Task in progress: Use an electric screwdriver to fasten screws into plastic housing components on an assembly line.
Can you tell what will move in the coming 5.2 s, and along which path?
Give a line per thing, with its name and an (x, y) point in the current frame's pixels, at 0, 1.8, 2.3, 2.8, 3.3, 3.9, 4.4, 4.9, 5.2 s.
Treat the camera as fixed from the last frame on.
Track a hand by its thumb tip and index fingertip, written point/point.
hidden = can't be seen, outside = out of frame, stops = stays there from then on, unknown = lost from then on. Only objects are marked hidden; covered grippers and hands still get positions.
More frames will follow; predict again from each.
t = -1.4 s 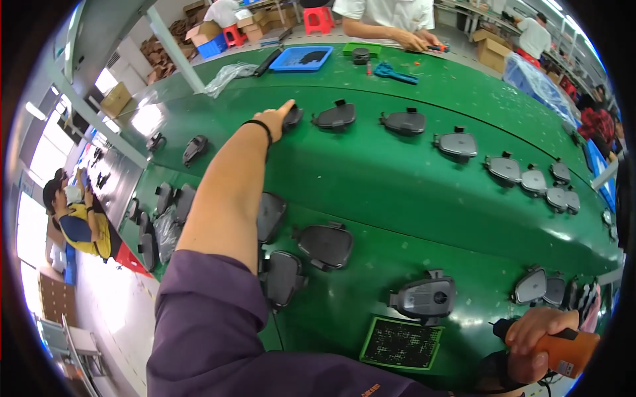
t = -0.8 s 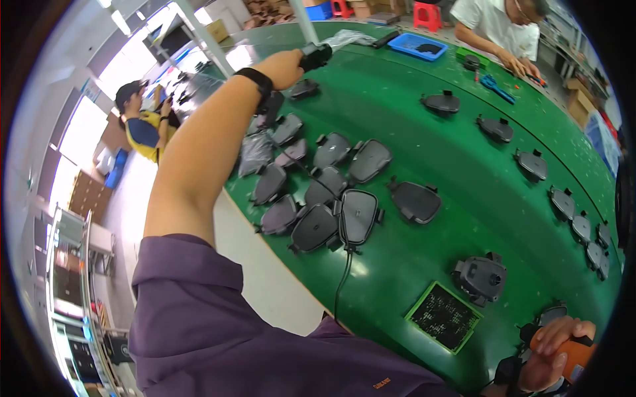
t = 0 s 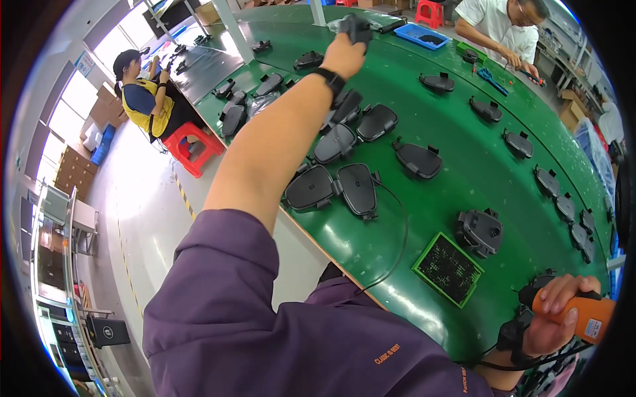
orange electric screwdriver: (574, 312) hidden (576, 319) (578, 296) (575, 275) (576, 307) (568, 302) (573, 309) (576, 314)
black plastic phone holder housing: (437, 83) (437, 83) (437, 83) (437, 83) (430, 78) outside (240, 68) (250, 79) hidden
left hand: (356, 46)/(349, 42) (183, 113)/(184, 98) (345, 137)/(369, 111) (404, 75)/(409, 60) (417, 81)/(420, 69) (282, 10)/(272, 11) (235, 81)/(232, 73) (242, 83)/(237, 78) (237, 44)/(240, 36)

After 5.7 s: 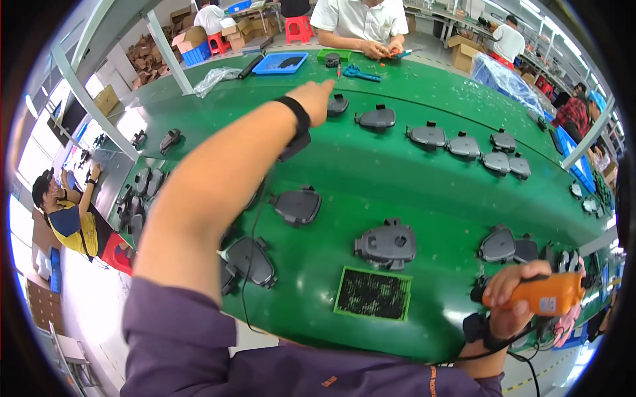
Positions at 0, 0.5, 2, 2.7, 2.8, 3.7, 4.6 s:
orange electric screwdriver: (537, 294) (524, 297) (530, 290) (501, 247) (492, 243) (449, 251) (426, 217)
left hand: (318, 111)/(333, 83) (329, 122)/(349, 99) (208, 155)/(196, 141) (361, 306)/(365, 300) (362, 308)/(365, 301) (381, 281)/(383, 271) (383, 266)/(382, 225)
right hand: (523, 308)/(528, 267) (493, 313)/(512, 276) (511, 300)/(520, 259) (510, 252)/(516, 190) (500, 255)/(510, 194) (468, 288)/(469, 232) (445, 235)/(425, 181)

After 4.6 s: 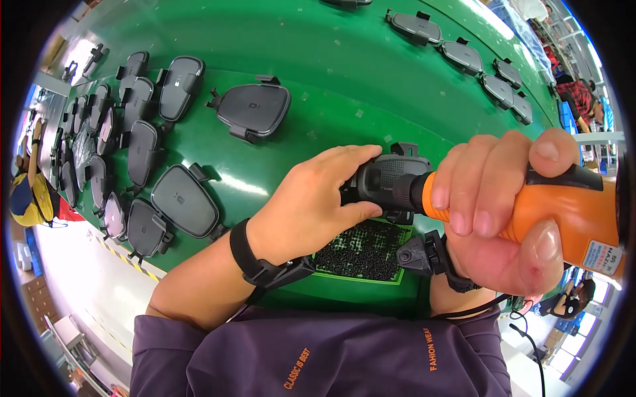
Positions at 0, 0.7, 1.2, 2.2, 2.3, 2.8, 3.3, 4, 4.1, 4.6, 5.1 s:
orange electric screwdriver: (527, 208) (489, 233) (522, 238) (547, 291) (549, 290) (558, 273) (569, 304) (530, 233) (526, 229) (501, 262) (511, 252)
black plastic phone holder housing: (390, 181) (385, 179) (392, 178) (411, 176) (411, 176) (411, 176) (411, 176) (403, 178) (401, 177) (401, 182) (405, 169)
left hand: (373, 212)/(374, 148) (371, 207)/(371, 150) (365, 207)/(368, 155) (351, 264)/(356, 251) (353, 263)/(360, 249) (391, 236)/(433, 196) (383, 253)/(424, 227) (380, 208)/(386, 145) (381, 207)/(387, 144) (380, 207)/(385, 150) (388, 201)/(392, 141)
right hand: (547, 258)/(548, 134) (479, 299)/(478, 190) (537, 300)/(556, 199) (523, 350)/(560, 290) (518, 351)/(557, 289) (555, 325)/(575, 253) (537, 352)/(559, 282) (523, 264)/(521, 161) (513, 262)/(512, 167) (468, 286)/(476, 210) (461, 285)/(473, 207)

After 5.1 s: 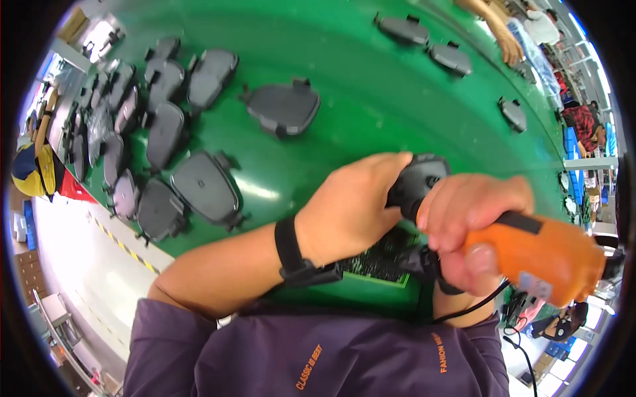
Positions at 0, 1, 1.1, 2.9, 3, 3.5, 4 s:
orange electric screwdriver: (507, 246) (589, 321) (590, 323) (571, 332) (571, 328) (561, 300) (560, 301)
black plastic phone holder housing: (417, 183) (426, 89) (402, 65) (318, 33) stops
black plastic phone holder housing: (402, 30) (402, 30) (402, 30) (379, 184) (379, 183) (404, 191) (404, 191)
left hand: (398, 212)/(406, 158) (388, 103)/(391, 50) (370, 83)/(370, 36) (376, 173)/(360, 173) (378, 177)/(358, 172) (369, 263)/(378, 246) (377, 265)/(384, 261)

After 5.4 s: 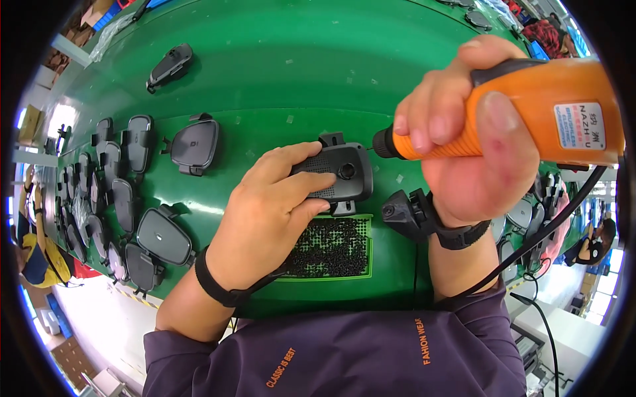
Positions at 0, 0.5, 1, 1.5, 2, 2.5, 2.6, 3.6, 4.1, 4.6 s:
orange electric screwdriver: (507, 117) (483, 96) (478, 108) (528, 261) (472, 285) (412, 314) (419, 308) (362, 235) (319, 214) (308, 219)
black plastic phone holder housing: (333, 175) (334, 174) (330, 177) (325, 177) (325, 177) (325, 177) (325, 177) (316, 178) (323, 175) (322, 176)
left hand: (318, 207)/(327, 177) (319, 206)/(330, 177) (322, 203)/(328, 177) (333, 263)/(335, 256) (326, 240)/(325, 227) (331, 245)/(338, 203) (330, 241)/(339, 204) (312, 210)/(297, 142) (318, 203)/(304, 147) (317, 203)/(306, 150)
right hand: (511, 103)/(454, 26) (437, 87)/(425, 53) (439, 99)/(423, 65) (572, 265)/(576, 156) (530, 346)/(562, 236) outside/(509, 295) outside/(525, 299) (430, 281)/(324, 98) (310, 231)/(272, 124) (285, 239)/(287, 169)

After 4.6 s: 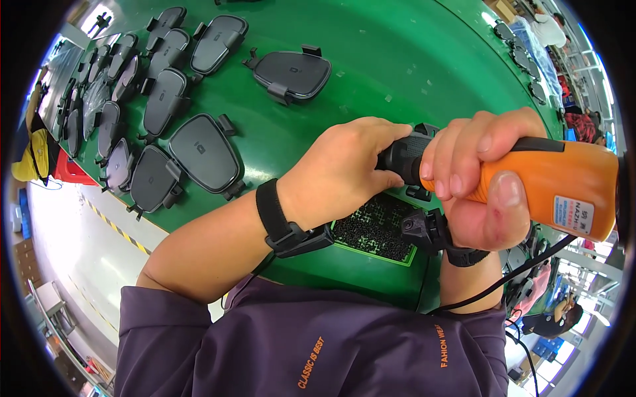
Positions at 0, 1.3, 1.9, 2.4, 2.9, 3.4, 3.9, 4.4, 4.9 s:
orange electric screwdriver: (517, 179) (565, 267) (561, 269) (560, 223) (556, 216) (551, 224) (568, 256) (565, 247) (559, 232)
black plastic phone holder housing: (409, 159) (434, 161) (434, 161) (426, 161) (423, 161) (420, 159) (413, 154) stops
left hand: (395, 180)/(403, 131) (420, 228)/(431, 214) (432, 227)/(468, 212) (395, 180)/(432, 154) (396, 179)/(433, 156) (399, 178)/(435, 156) (381, 250)/(393, 241) (398, 224)/(402, 210) (403, 212)/(408, 194)
right hand: (512, 184)/(488, 140) (564, 288)/(584, 224) (564, 291)/(579, 232) (559, 225)/(556, 169) (549, 217)/(541, 176) (539, 219)/(532, 183) (567, 281)/(585, 218) (565, 295)/(588, 215) (572, 300)/(593, 201)

